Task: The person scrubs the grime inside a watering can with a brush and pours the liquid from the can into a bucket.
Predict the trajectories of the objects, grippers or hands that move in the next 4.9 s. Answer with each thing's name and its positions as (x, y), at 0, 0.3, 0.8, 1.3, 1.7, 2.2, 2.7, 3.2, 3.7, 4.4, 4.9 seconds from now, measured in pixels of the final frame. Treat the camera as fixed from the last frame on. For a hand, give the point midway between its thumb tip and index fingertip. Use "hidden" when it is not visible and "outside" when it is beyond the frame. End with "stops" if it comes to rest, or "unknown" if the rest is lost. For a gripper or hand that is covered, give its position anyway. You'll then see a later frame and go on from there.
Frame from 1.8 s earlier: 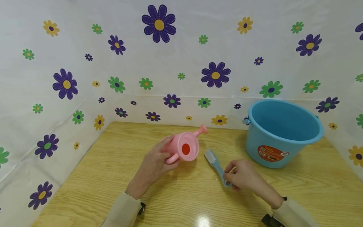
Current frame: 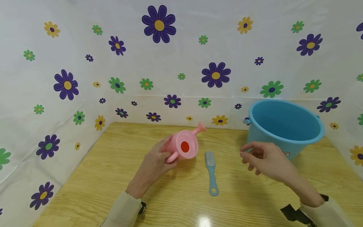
pink watering can: (182, 146) (182, 145) (184, 145) (187, 144) (188, 142) (192, 137) (204, 129) (208, 122) (228, 112) (262, 104) (265, 106)
left hand: (168, 159) (168, 159) (171, 160) (174, 160) (175, 158) (182, 151) (193, 146) (197, 141) (215, 130) (244, 119) (244, 120)
right hand: (231, 151) (253, 137) (297, 119) (315, 119) (316, 121) (310, 123) (310, 123) (309, 123) (309, 123) (305, 125) (305, 124)

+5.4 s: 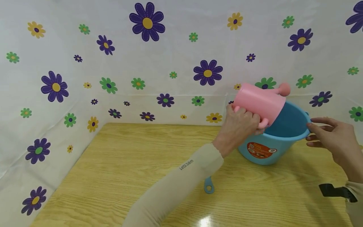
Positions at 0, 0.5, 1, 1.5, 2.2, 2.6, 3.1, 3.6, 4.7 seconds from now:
pink watering can: (260, 105) (262, 107) (265, 107) (274, 102) (276, 101) (277, 104) (274, 104) (270, 104) (260, 100)
left hand: (244, 122) (250, 127) (253, 126) (254, 116) (259, 110) (255, 112) (254, 113) (252, 114) (243, 108)

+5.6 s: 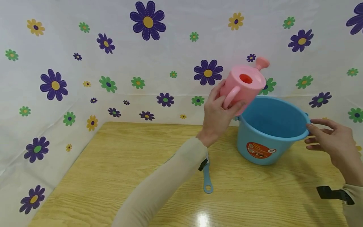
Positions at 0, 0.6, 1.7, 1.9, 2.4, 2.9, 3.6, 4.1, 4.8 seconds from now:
pink watering can: (243, 89) (232, 95) (206, 120) (198, 125) (182, 133) (164, 139) (156, 140) (157, 140) (151, 139)
blue plastic bucket: (271, 131) (271, 131) (271, 131) (271, 131) (271, 131) (271, 131) (271, 131) (272, 131) (280, 133)
left hand: (231, 102) (220, 97) (193, 122) (183, 124) (175, 142) (157, 140) (149, 150) (151, 146) (146, 145)
right hand: (296, 121) (295, 121) (296, 122) (296, 122) (296, 122) (296, 122) (297, 122) (297, 122) (306, 124)

